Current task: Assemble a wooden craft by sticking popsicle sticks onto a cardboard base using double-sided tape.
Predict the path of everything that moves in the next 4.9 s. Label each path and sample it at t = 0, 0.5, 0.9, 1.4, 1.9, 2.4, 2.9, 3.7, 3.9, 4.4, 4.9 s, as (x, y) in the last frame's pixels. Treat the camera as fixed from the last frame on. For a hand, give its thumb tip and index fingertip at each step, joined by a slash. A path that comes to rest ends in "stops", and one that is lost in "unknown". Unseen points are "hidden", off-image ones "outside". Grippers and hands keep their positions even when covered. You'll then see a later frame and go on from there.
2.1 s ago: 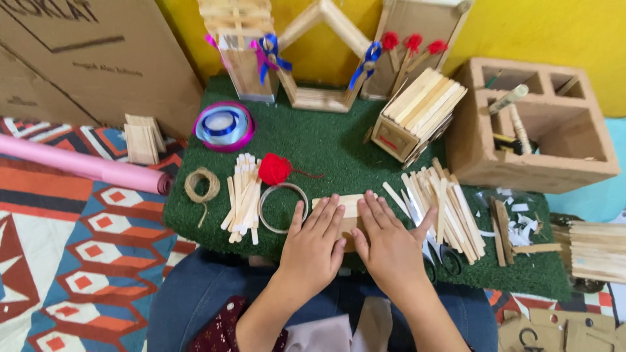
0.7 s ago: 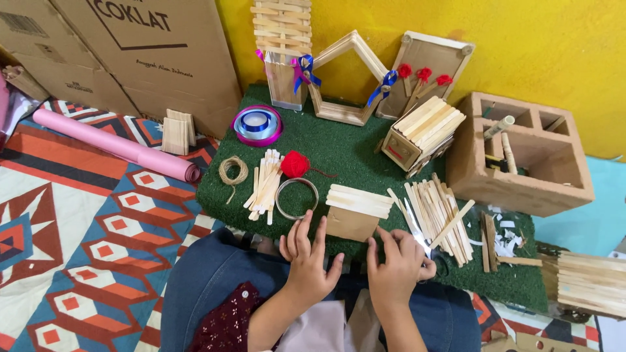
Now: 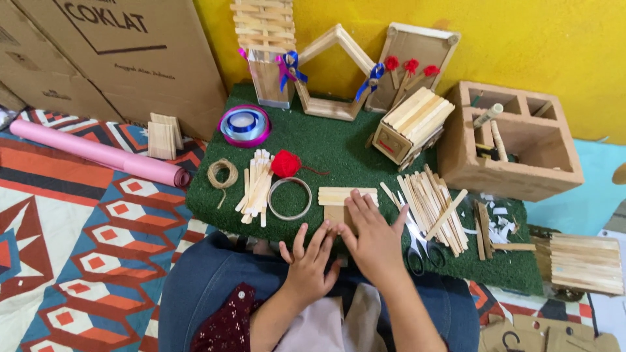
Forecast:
black-handled scissors: (417, 238) (413, 235) (426, 244) (441, 257) (408, 266) (388, 281) (383, 268) (400, 262) (410, 253) (381, 278) (364, 287)
roll of white double-sided tape: (290, 198) (290, 198) (290, 198) (311, 200) (371, 240) (358, 249) (356, 245) (355, 256) (355, 255) (359, 261) (364, 258)
left hand: (339, 259)/(335, 230) (338, 258)/(330, 229) (337, 258)/(329, 230) (312, 218)/(311, 220) (377, 275)/(380, 244) (371, 278)/(354, 257) (374, 280)/(376, 262) (375, 279)/(386, 263) (377, 281)/(388, 261) (366, 291)/(383, 267) (380, 282)/(383, 272)
right hand: (339, 225)/(348, 198) (408, 266)/(425, 246) (443, 268)/(428, 244) (432, 295)/(420, 257) (372, 268)/(392, 260) (378, 276)/(386, 269) (391, 284)/(385, 265) (384, 275)/(393, 255) (383, 269)/(395, 255) (391, 288)/(382, 264) (393, 277)/(378, 274)

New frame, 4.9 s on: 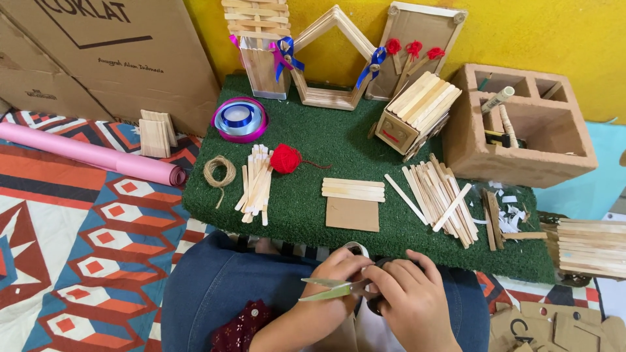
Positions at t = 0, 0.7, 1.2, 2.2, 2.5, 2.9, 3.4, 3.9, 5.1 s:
black-handled scissors: (354, 288) (395, 265) (380, 273) (378, 284) (387, 273) (420, 252) (415, 255) (355, 263) (351, 267)
roll of white double-sided tape: (355, 256) (353, 273) (342, 275) (339, 279) (338, 277) (288, 215) stops
small white strip of tape: hidden hidden hidden hidden (353, 259) (313, 218) (318, 209) (335, 233) (338, 241)
left hand: (372, 281)/(375, 270) (351, 283)/(362, 253) (340, 271)/(347, 245) (345, 282)/(356, 259) (341, 281)/(356, 257) (310, 226)/(314, 215) (318, 213)/(320, 203) (335, 239)/(332, 223) (336, 238)/(335, 240)
right hand: (385, 276)/(369, 274) (375, 277)/(388, 254) (376, 313)/(385, 275) (396, 303)/(395, 287) (385, 312)/(401, 270) (410, 284)/(430, 262) (401, 290)/(423, 260) (337, 298)/(354, 271) (337, 298)/(351, 285)

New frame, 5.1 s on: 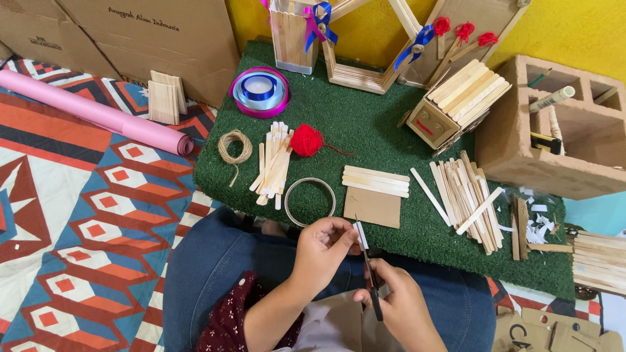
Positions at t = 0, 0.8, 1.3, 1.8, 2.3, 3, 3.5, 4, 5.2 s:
black-handled scissors: (368, 263) (371, 264) (385, 257) (373, 270) (376, 272) (395, 259) (417, 199) (362, 139) (362, 136)
small white strip of tape: (358, 235) (356, 234) (356, 244) (353, 205) (362, 222) (349, 269) (297, 189) (300, 193) (280, 189)
small white strip of tape: (363, 236) (362, 241) (379, 234) (355, 252) (359, 255) (367, 275) (329, 203) (329, 212) (419, 234)
left hand: (356, 232)/(355, 234) (358, 232)/(355, 236) (358, 243)/(354, 247) (344, 244)/(358, 215) (346, 242)/(365, 229) (344, 264)/(344, 283) (311, 235)/(298, 194) (309, 237)/(299, 198) (315, 234)/(288, 194)
right hand: (352, 294)/(365, 280) (355, 293)/(374, 288) (367, 289)/(387, 266) (368, 286)/(388, 267) (387, 294)/(390, 269) (408, 292)/(413, 259) (397, 224)/(431, 219) (352, 164)/(379, 151) (432, 259)/(432, 243)

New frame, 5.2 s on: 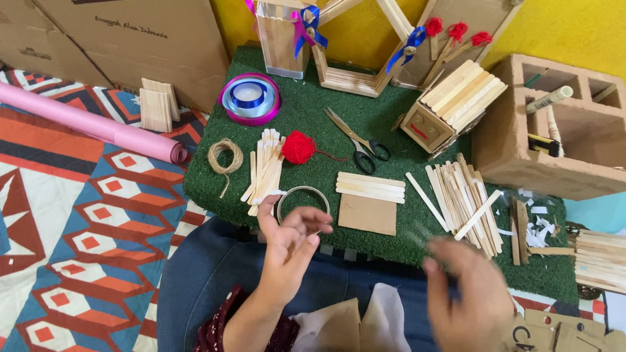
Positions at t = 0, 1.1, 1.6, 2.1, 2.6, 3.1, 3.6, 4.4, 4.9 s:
wooden popsicle stick: (427, 201) (446, 238) (396, 254) (379, 245) (376, 242) (375, 241) (376, 241) (379, 246) (373, 245)
small white strip of tape: (277, 193) (375, 226) (332, 202) (327, 208) (327, 213) (330, 212) (332, 212) (339, 234) (327, 217)
small white strip of tape: (419, 235) hidden (413, 226) (378, 246) (377, 244) (375, 243) (375, 242) (377, 248) (378, 246)
left hand: (314, 237)/(286, 197) (361, 235)/(380, 239) (378, 258)/(343, 210) (365, 247)/(333, 212) (363, 245)/(331, 216) (360, 243)/(334, 216) (361, 243)/(336, 216) (367, 253)/(341, 236) (359, 244)/(330, 218)
right hand: (432, 259)/(432, 244) (455, 248)/(475, 231) (409, 258)/(425, 234) (387, 253)/(387, 254) (385, 248)/(386, 253) (387, 248)/(386, 253) (386, 246)/(385, 250) (382, 244)/(395, 244) (391, 251)/(400, 239)

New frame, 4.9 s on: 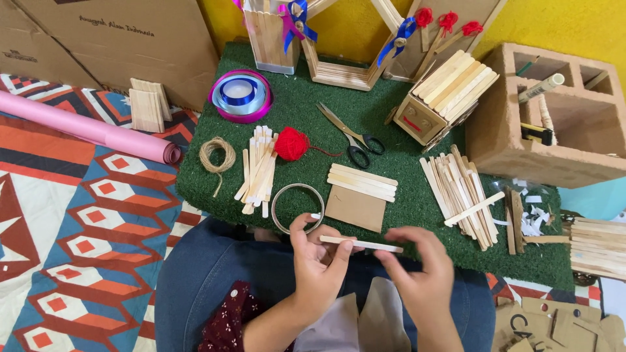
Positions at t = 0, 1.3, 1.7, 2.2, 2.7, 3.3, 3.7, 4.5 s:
wooden popsicle stick: (361, 243) (412, 220) stops
wooden popsicle stick: hidden (457, 193) (374, 218) (346, 237) (354, 241) (366, 250) (347, 240) (357, 244)
small white strip of tape: (315, 216) (359, 238) (372, 246) (359, 244) (363, 241) (365, 252) (372, 256) (356, 244)
small white strip of tape: (368, 244) (413, 213) stops
left hand: (348, 243)/(318, 217) (358, 259)/(359, 240) (361, 274)/(367, 250) (358, 250)/(361, 247) (362, 253)/(364, 244) (366, 264)/(358, 247) (351, 243)/(360, 242) (346, 242)/(363, 240)
right hand: (379, 249)/(389, 236) (449, 207)/(450, 211) (391, 246)/(391, 243) (367, 249)/(367, 247) (369, 247)/(370, 250) (378, 261)/(377, 268) (382, 270)/(380, 267) (372, 253)/(371, 259)

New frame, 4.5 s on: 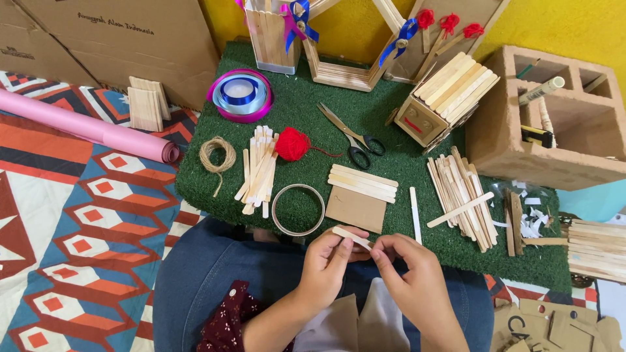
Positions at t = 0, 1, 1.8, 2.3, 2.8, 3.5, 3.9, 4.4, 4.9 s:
roll of white double-sided tape: (298, 209) (298, 209) (298, 209) (298, 209) (298, 209) (298, 209) (286, 207) (332, 222) (328, 225)
wooden popsicle stick: (360, 242) (365, 242) (364, 240) (365, 242) (358, 244) (406, 220) (416, 212) stops
small white strip of tape: (359, 242) (364, 242) (363, 240) (363, 242) (358, 244) (398, 213) (413, 205) stops
left hand: (350, 239)/(367, 237) (356, 242)/(371, 240) (355, 242)/(370, 239) (358, 243)/(372, 240) (357, 241)/(366, 243) (343, 237)/(341, 209) (308, 225)/(309, 219) (333, 255)/(336, 222) (342, 257)/(348, 244)
right hand: (375, 251)/(374, 256) (377, 248)/(376, 253) (376, 249)/(376, 253) (373, 248)/(377, 254) (369, 248)/(385, 262) (408, 230)/(406, 223) (409, 213)/(419, 207) (348, 255)/(354, 231) (352, 252)/(362, 241)

